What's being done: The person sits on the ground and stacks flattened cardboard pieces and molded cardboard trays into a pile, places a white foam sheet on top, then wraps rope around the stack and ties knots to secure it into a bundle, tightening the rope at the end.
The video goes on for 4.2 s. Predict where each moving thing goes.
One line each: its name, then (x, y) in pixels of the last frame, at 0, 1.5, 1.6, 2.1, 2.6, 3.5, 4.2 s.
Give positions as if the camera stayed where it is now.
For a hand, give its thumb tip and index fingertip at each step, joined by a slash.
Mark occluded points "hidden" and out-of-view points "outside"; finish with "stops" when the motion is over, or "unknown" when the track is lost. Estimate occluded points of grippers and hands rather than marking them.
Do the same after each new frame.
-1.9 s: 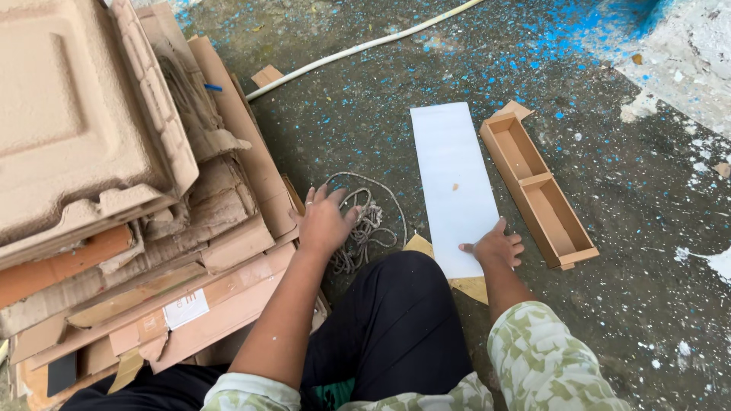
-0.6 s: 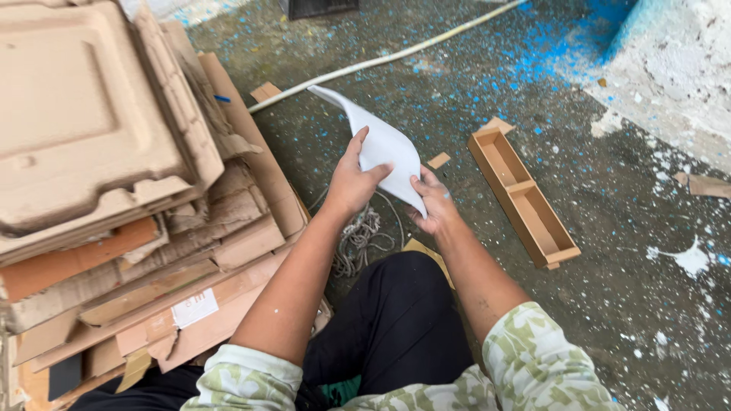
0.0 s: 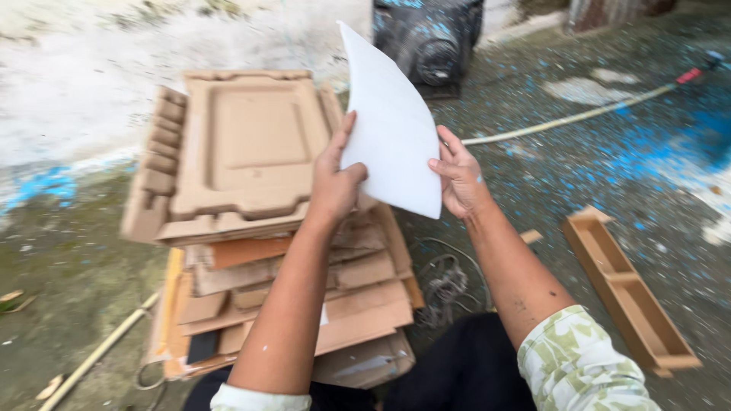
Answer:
white foam sheet: (388, 126) (240, 154) (244, 152) (240, 148) (241, 159) stops
grey-brown rope: (448, 283) (448, 283) (448, 283) (448, 283) (448, 283) (453, 257) (442, 281)
left hand: (360, 173)/(352, 114) (228, 160)/(196, 129) (225, 158)/(194, 128) (227, 182)/(193, 146) (265, 171)/(250, 142) (325, 162)/(291, 131) (322, 170)/(286, 137)
right hand: (429, 164)/(439, 127) (216, 143)/(214, 121) (216, 142)/(214, 120) (218, 161)/(216, 136) (380, 163)/(380, 152) (403, 233)/(401, 228) (425, 250)/(430, 248)

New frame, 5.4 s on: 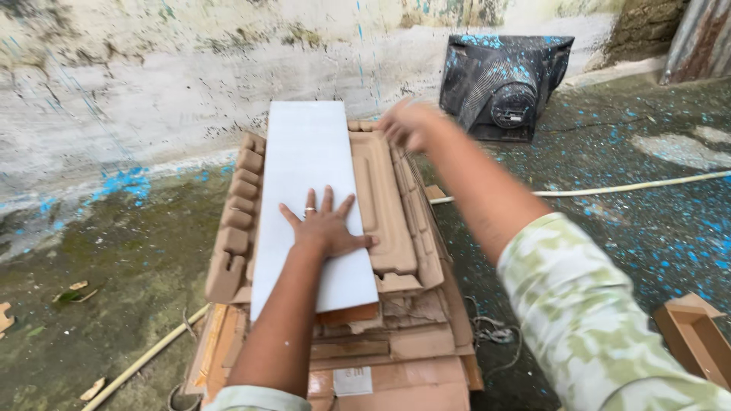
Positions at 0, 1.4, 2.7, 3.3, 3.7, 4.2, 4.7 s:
grey-brown rope: (440, 211) (335, 206) (325, 210) (332, 219) (363, 225) (353, 208) (359, 205)
left hand: (378, 246)/(352, 195) (132, 310)/(131, 293) (166, 331)/(154, 326) (115, 346)/(101, 355) (92, 311)/(101, 312) (158, 195)/(167, 204) (240, 67)/(241, 89)
right hand: (373, 119)/(371, 125) (285, 188)/(307, 185) (276, 194)/(287, 192) (281, 198)/(303, 190) (313, 206)/(331, 199) (307, 198)/(325, 185) (319, 195)/(337, 178)

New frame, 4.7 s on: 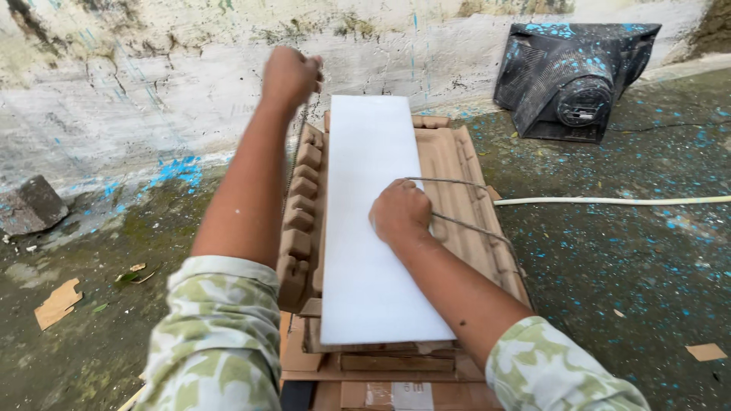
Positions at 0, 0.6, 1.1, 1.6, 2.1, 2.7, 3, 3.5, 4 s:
grey-brown rope: (440, 212) (415, 181) (419, 181) (402, 185) (398, 185) (399, 182) (422, 175) (439, 178) (500, 184)
left hand: (324, 53)/(323, 78) (460, 169)/(458, 171) (477, 141)/(470, 148) (447, 160)/(441, 168) (440, 181)/(435, 181) (428, 163)/(425, 169) (421, 150)/(422, 165) (464, 144)/(457, 146) (447, 159)/(437, 168)
right hand: (391, 198)/(411, 180) (397, 204)/(412, 187) (424, 203)/(423, 188) (432, 185)/(427, 189) (427, 150)/(436, 151) (415, 178)/(422, 174) (441, 229)/(437, 218) (446, 188)/(428, 192) outside

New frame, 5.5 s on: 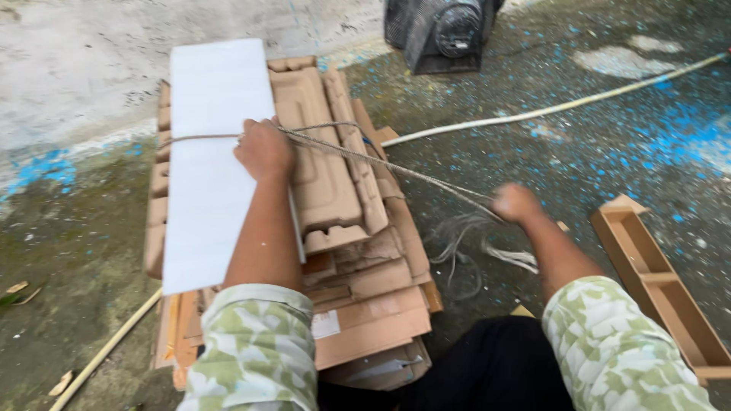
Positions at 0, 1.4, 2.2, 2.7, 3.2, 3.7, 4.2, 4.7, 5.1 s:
grey-brown rope: (343, 152) (383, 169) (351, 150) (276, 125) (271, 127) (269, 121) (252, 118) (266, 122) (275, 133)
left hand: (275, 119)/(273, 131) (275, 122)/(278, 137) (273, 120)/(276, 134) (271, 119)/(276, 129) (264, 107)/(264, 113) (268, 126)/(266, 130) (255, 116)/(259, 125) (260, 119)/(264, 129) (266, 122)/(265, 133)
right hand: (483, 200)/(487, 196) (488, 144)/(488, 165) (463, 83)/(507, 80) (296, 92)/(279, 73) (332, 136)/(332, 135) (301, 62)/(305, 56) (259, 115)/(256, 118) (302, 129)/(298, 119) (348, 201)/(365, 197)

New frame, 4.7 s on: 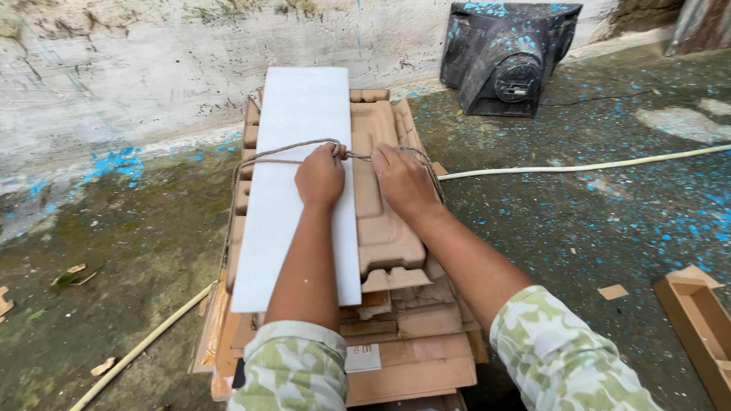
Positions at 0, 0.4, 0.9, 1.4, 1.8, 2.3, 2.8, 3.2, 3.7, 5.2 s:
grey-brown rope: (345, 153) (352, 164) (379, 178) (365, 170) (367, 174) (370, 175) (351, 164) (357, 125) (353, 161) (342, 170)
stack of flattened cardboard and molded trays: (340, 245) (340, 245) (340, 245) (340, 245) (340, 245) (340, 245) (340, 245) (340, 245) (340, 245) (350, 233)
left hand: (339, 149)/(340, 159) (344, 152)/(340, 162) (346, 157)/(341, 163) (341, 156)/(340, 165) (343, 158)/(339, 165) (344, 158)/(340, 165) (345, 155)/(340, 163) (350, 121)/(344, 128) (329, 144)/(317, 157) (302, 124)/(284, 141)
right hand: (380, 164)/(378, 154) (416, 241)/(431, 238) (534, 303)/(549, 288) (443, 209)/(447, 206) (492, 208)/(486, 209) (560, 226)/(566, 235) (373, 175)/(384, 171) (414, 125)/(416, 126) (413, 164)/(423, 164) (425, 111)/(431, 128)

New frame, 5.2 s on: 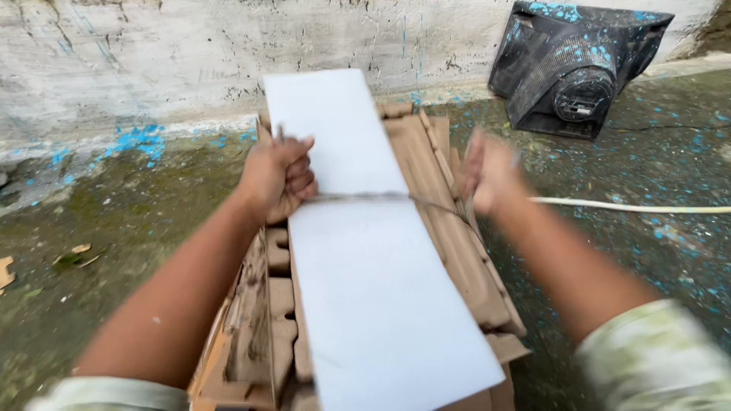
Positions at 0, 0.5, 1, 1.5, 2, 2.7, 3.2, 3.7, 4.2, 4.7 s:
grey-brown rope: (360, 196) (367, 206) (364, 211) (356, 206) (353, 214) (340, 210) (324, 209) (339, 204) (362, 206) (366, 206)
stack of flattened cardboard and molded trays: (360, 274) (368, 281) (363, 289) (367, 291) (361, 302) (361, 283) (359, 293) stops
left hand: (315, 135)/(288, 155) (320, 158)/(294, 175) (346, 185)/(322, 182) (319, 150)/(321, 170) (326, 149)/(328, 165) (291, 152)/(289, 166) (61, 171)/(71, 159) (246, 182)/(249, 169) (314, 192)/(317, 183) (304, 201)/(305, 204)
right hand: (476, 131)/(481, 154) (431, 203)/(450, 203) (417, 221)/(418, 220) (421, 203)/(423, 205) (414, 220)/(427, 209) (414, 203)/(426, 202) (415, 202)/(426, 197) stops

